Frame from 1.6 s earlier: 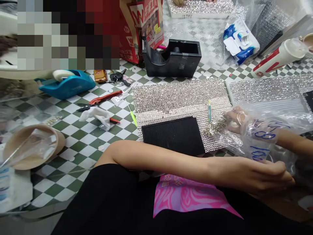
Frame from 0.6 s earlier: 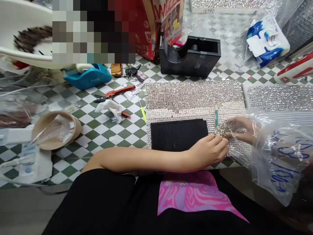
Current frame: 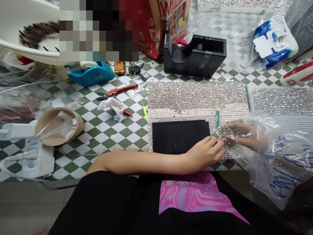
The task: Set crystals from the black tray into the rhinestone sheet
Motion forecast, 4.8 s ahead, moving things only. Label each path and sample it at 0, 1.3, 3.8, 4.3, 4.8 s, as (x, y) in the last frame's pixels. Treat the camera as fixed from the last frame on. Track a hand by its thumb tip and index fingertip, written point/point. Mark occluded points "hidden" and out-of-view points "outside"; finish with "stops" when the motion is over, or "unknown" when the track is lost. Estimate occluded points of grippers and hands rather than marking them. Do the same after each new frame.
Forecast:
clear plastic bag with blue writing: (271, 151) (269, 149) hidden hidden (270, 144)
left hand: (218, 154)/(218, 148) (217, 154)/(219, 149) (214, 154)/(218, 148) (214, 152)/(218, 147) (201, 138)/(203, 136)
right hand: (225, 135)/(224, 129) (221, 132)/(220, 135) unknown

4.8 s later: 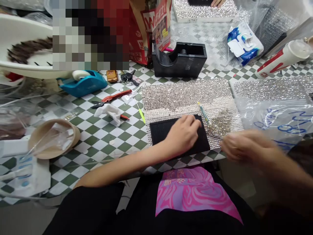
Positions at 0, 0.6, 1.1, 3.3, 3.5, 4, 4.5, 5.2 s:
left hand: (196, 130)/(198, 128) (174, 123)/(185, 120) (178, 124)/(187, 127) (177, 124)/(186, 123) (177, 124)/(186, 123) (178, 123)/(186, 122) (177, 122)/(185, 122) (176, 120)/(184, 121)

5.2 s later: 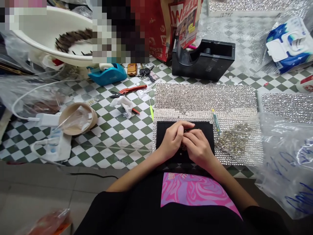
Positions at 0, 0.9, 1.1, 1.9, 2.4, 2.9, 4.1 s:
handful of gold crystals: (184, 145) (185, 144) (182, 143) (180, 140) (180, 137) (182, 141) (181, 142)
left hand: (183, 126)/(192, 128) (182, 128)/(192, 129) (178, 125)/(189, 126) (173, 124)/(184, 128) (174, 126)/(184, 131) (176, 125)/(185, 132) (178, 125)/(186, 128)

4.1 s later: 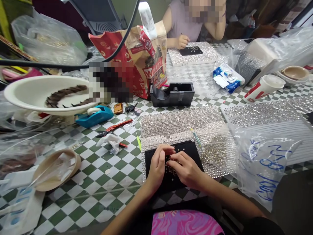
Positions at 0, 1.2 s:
right hand: (169, 169)/(167, 163) (184, 155)/(175, 150)

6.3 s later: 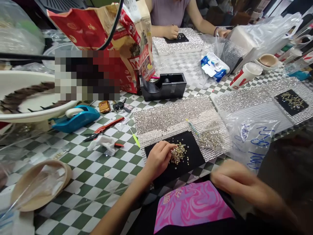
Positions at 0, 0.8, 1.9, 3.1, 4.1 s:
handful of gold crystals: (178, 153) (171, 155) (173, 155) (174, 153) (177, 153)
left hand: (169, 150)/(175, 147) (165, 148)/(171, 144) (164, 146)/(171, 144) (164, 147)/(171, 144) (167, 146)/(172, 144)

